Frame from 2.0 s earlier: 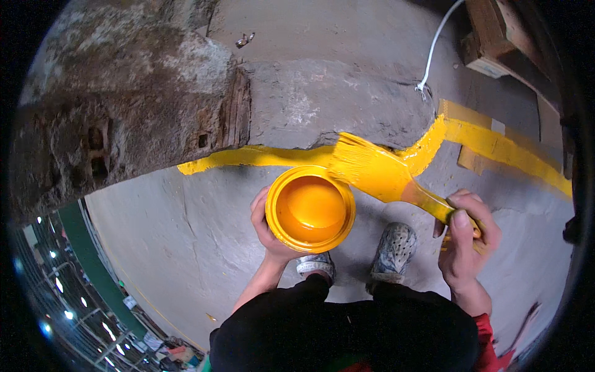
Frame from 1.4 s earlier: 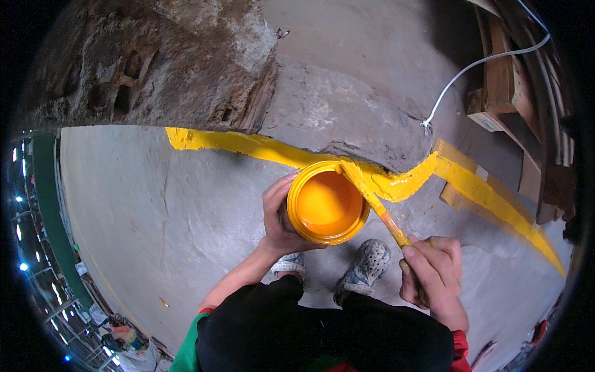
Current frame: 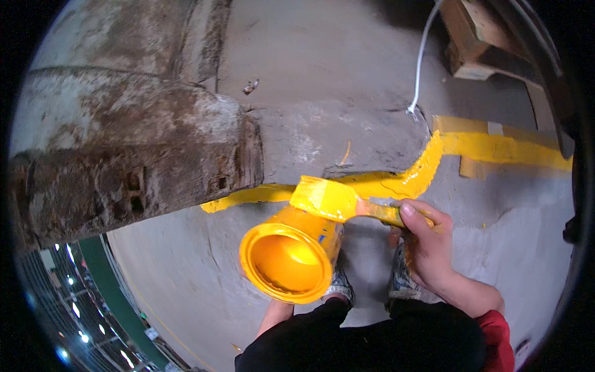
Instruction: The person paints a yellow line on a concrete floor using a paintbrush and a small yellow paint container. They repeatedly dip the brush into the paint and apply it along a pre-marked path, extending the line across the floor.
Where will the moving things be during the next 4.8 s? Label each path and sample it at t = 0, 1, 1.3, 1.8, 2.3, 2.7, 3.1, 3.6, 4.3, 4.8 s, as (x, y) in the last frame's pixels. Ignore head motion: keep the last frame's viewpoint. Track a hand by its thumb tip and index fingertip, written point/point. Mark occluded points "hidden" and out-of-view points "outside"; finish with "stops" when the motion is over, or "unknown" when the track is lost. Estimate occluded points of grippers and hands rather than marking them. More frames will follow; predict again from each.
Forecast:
open can of yellow paint: (291, 254) (231, 273) (245, 269) (251, 265) (251, 265) (254, 264) (249, 262) (263, 240) (266, 244) (267, 243)
yellow-coated paintbrush: (361, 207) (261, 206) (263, 203) (255, 207) (258, 208) (255, 206) (271, 206) (341, 195) (360, 210) (344, 207)
left hand: (309, 256)/(267, 240) (249, 285)/(216, 286) (273, 288)/(240, 286) (277, 290)/(252, 283) (275, 292)/(256, 283) (274, 291)/(260, 282) (269, 285)/(244, 278) (286, 256)/(239, 246) (286, 258)/(242, 245) (292, 254)/(243, 245)
right hand: (405, 208)/(391, 208) (279, 206)/(271, 202) (275, 203)/(265, 201) (264, 208)/(256, 206) (268, 209)/(258, 208) (267, 207)/(258, 205) (284, 210)/(273, 208) (356, 209)/(343, 200) (373, 218)/(365, 211) (366, 222)/(341, 208)

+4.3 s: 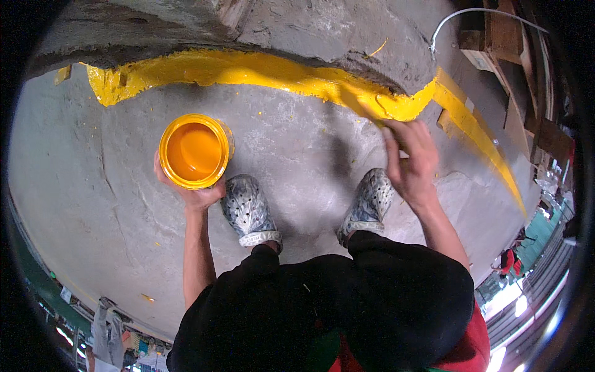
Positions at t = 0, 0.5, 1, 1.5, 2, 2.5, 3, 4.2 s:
open can of yellow paint: (196, 152) (198, 150) (198, 149) (189, 149) (185, 155) (180, 159) (180, 181) (162, 218)
yellow-coated paintbrush: (374, 118) (352, 108) (376, 114) (404, 126) (410, 132) (406, 131) (420, 124) (135, 84)
left hand: (224, 174)/(158, 154) (232, 168)/(161, 155) (231, 165)/(161, 152) (221, 165)/(150, 156) (214, 171)/(144, 166) (209, 175)/(141, 171) (215, 190)/(146, 198) (193, 223)/(144, 236)
right hand: (386, 133)/(386, 121) (372, 136)/(358, 108) (393, 137)/(387, 122) (419, 147)/(414, 135) (428, 158)/(426, 149) (424, 155)/(420, 145) (432, 136)/(429, 129) (152, 74)/(141, 75)

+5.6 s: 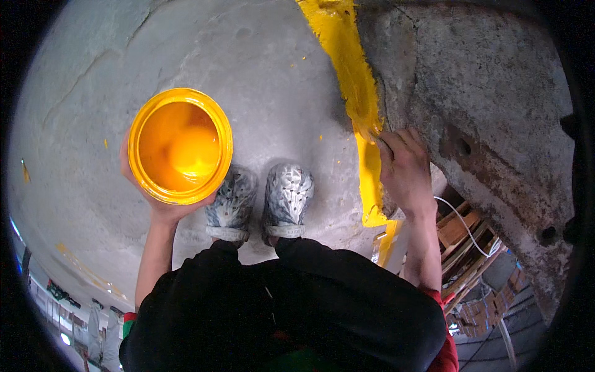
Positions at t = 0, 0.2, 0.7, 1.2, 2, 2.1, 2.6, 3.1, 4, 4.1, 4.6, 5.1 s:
open can of yellow paint: (180, 146) (181, 146) (184, 146) (188, 147) (193, 144) (195, 146) (200, 147) (200, 150) (208, 149) (211, 148) (85, 296) hidden
yellow-coated paintbrush: (368, 136) (372, 111) (370, 124) (372, 127) (385, 129) (381, 139) (384, 75) (383, 116) (384, 62) (378, 31) (431, 214) outside
right hand: (384, 139)/(380, 129) (390, 139)/(388, 128) (385, 145)/(384, 131) (386, 140)/(382, 129) (400, 153)/(399, 141) (395, 156)/(392, 145) (396, 97)/(394, 88) (391, 118)/(390, 114) (393, 85)/(391, 70) (384, 66)/(385, 43) (423, 237)/(428, 223) outside

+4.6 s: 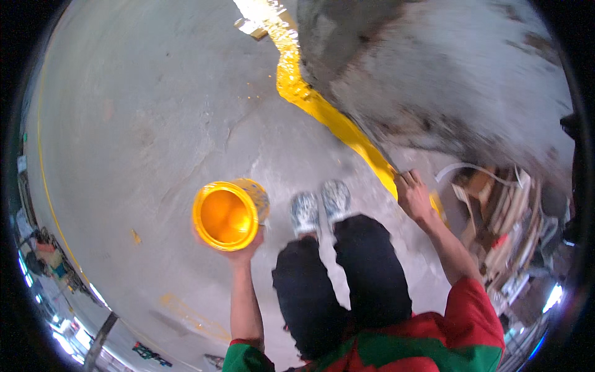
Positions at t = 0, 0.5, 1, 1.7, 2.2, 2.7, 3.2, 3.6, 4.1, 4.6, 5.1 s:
open can of yellow paint: (230, 214) outside hidden outside outside outside outside outside outside outside outside
yellow-coated paintbrush: (395, 172) (541, 300) hidden hidden outside outside outside outside outside outside outside
right hand: (399, 188)/(396, 178) (541, 315)/(539, 304) unknown

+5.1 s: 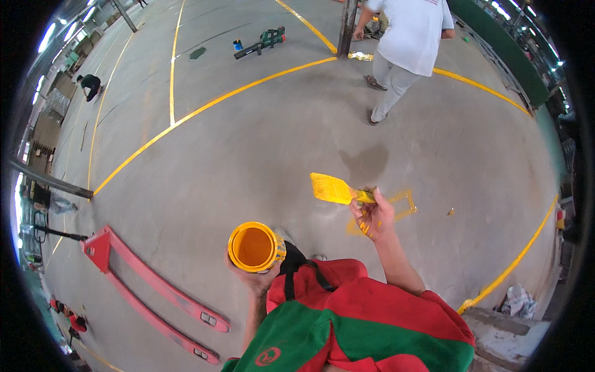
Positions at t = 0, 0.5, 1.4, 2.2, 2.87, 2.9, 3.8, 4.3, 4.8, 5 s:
open can of yellow paint: (256, 247) (246, 102) (291, 25) (314, 30) (314, 39) (315, 39) (323, 45) (327, 57) stops
yellow-coated paintbrush: (352, 195) (326, 94) (328, 17) (325, 17) (328, 29) (328, 29) (329, 34) (331, 50) stops
left hand: (279, 262)/(229, 245) (257, 118)/(230, 92) (297, 30)/(281, 21) (316, 33)/(308, 25) (318, 43)/(307, 35) (319, 42)/(308, 35) (324, 51)/(317, 40) (325, 62)/(323, 52) stops
right hand: (377, 186)/(360, 189) (340, 94)/(333, 91) (336, 15)/(332, 18) (330, 15)/(331, 15) (334, 25)/(333, 28) (334, 25)/(333, 28) (332, 33)/(331, 32) (333, 50)/(333, 48) stops

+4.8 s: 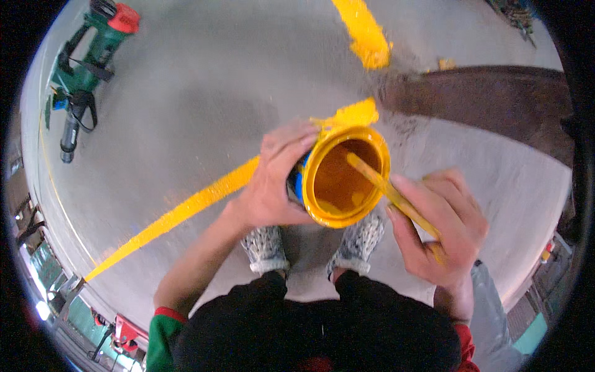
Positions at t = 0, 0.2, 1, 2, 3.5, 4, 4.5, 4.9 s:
open can of yellow paint: (340, 176) (336, 179) (341, 160) (319, 109) outside (302, 1) (293, 17) (293, 23)
yellow-coated paintbrush: (392, 195) (368, 202) (408, 180) (403, 112) (400, 80) (387, 87) (391, 90) (376, 93)
left hand: (328, 207)/(314, 139) (322, 210)/(312, 143) (332, 194)/(322, 127) (324, 149)/(292, 83) unknown
right hand: (391, 211)/(395, 186) (380, 219)/(378, 197) (427, 206)/(435, 181) (404, 134)/(413, 113) (405, 84)/(414, 94) (374, 94)/(389, 95) (385, 92)/(402, 93) (359, 107)/(373, 101)

